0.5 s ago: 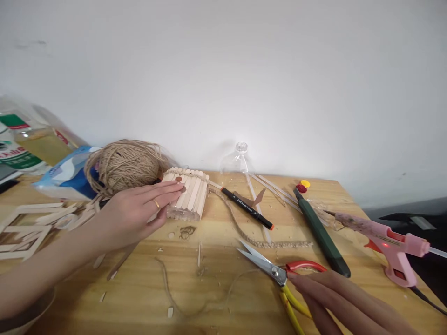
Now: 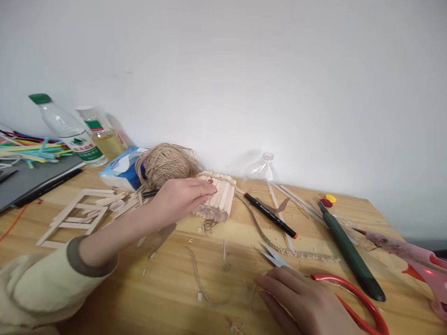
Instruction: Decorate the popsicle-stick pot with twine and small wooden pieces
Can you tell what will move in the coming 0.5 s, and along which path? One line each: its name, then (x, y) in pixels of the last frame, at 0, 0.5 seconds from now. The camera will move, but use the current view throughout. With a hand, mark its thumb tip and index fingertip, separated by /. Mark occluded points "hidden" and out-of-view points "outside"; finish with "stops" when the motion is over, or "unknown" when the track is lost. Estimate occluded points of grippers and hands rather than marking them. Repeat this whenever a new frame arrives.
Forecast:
right hand: (268, 285)/(257, 298) (236, 279)/(229, 285)

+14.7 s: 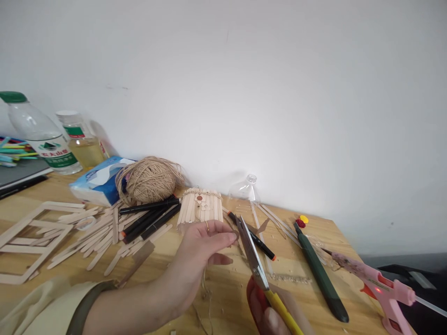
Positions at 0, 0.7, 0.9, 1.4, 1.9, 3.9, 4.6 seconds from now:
left hand: (238, 233)/(235, 236) (240, 237)/(237, 233) (240, 236)/(234, 235) (242, 240)/(234, 242) (242, 242)/(235, 245) (238, 232)/(235, 233) (243, 241)/(239, 245)
right hand: (260, 309)/(261, 319) (263, 307)/(251, 310) (262, 310)/(244, 306) (248, 302)/(237, 304) (254, 310)/(241, 306) (260, 306)/(260, 318) (249, 310)/(247, 315)

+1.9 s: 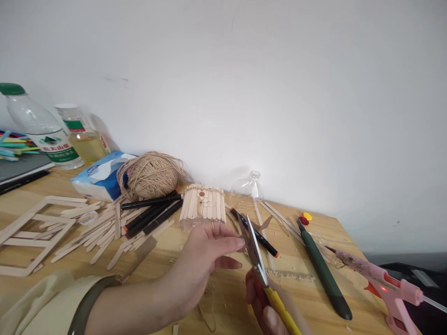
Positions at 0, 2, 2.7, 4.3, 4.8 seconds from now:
small wooden piece: (245, 241) (241, 231) (246, 241) (241, 233) (238, 226)
left hand: (247, 240)/(239, 242) (242, 229)/(239, 231) (248, 239)/(244, 243) (242, 231)/(239, 235) (238, 225)/(237, 230)
right hand: (258, 308)/(244, 303) (266, 306)/(265, 316) (253, 307)/(250, 311) unknown

